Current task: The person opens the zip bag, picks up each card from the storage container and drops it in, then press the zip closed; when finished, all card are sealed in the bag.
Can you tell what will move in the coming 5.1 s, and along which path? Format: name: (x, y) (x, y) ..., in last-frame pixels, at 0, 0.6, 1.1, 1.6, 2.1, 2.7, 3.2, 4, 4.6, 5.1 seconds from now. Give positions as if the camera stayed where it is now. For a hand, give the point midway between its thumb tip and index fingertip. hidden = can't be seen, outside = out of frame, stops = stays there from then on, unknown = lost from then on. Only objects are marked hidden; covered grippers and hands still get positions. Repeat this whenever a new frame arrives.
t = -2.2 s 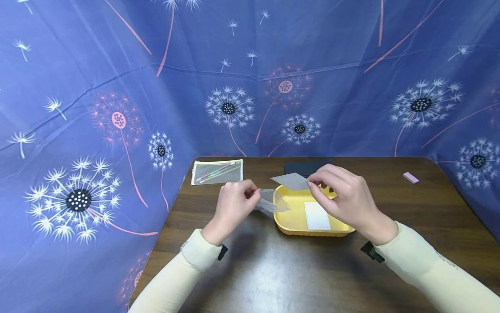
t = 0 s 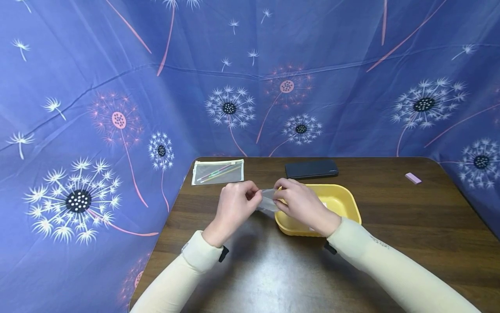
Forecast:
white paper card: (318, 217) (318, 217) (318, 217) (318, 217) (318, 217) (318, 217) (318, 214) (320, 213) (311, 209) (285, 181)
right hand: (279, 203) (277, 203) (278, 204) (294, 196) (316, 195) (325, 213) (325, 218) (330, 206) (328, 205) (319, 187)

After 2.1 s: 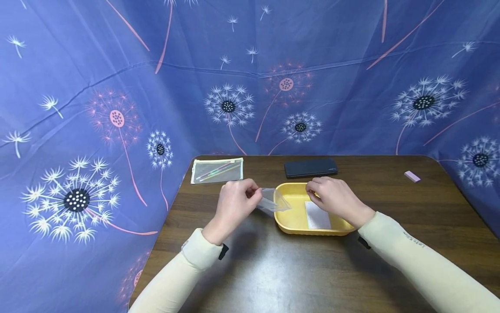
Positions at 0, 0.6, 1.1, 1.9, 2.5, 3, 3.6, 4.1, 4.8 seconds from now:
white paper card: (318, 216) (318, 216) (318, 214) (319, 212) (311, 210) (284, 183) (266, 197) (266, 199) (266, 204)
right hand: (316, 194) (325, 212) (324, 217) (329, 204) (327, 204) (319, 186) (301, 201) (292, 208) (282, 204)

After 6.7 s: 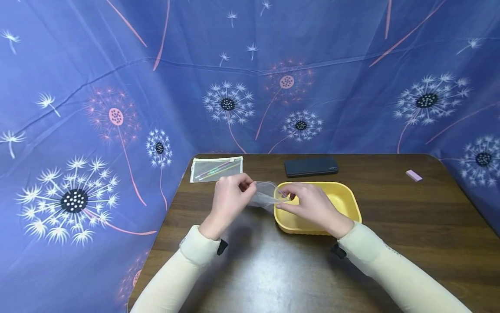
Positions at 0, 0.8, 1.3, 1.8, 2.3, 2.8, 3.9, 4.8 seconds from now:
clear plastic zip bag: (263, 196) (248, 198) (245, 202) (246, 204) (246, 205) (247, 201) (248, 200) (246, 214)
left hand: (258, 186) (234, 185) (231, 187) stops
right hand: (283, 202) (270, 189) (266, 189) (241, 188) (237, 188) (241, 188) (271, 186) (268, 188)

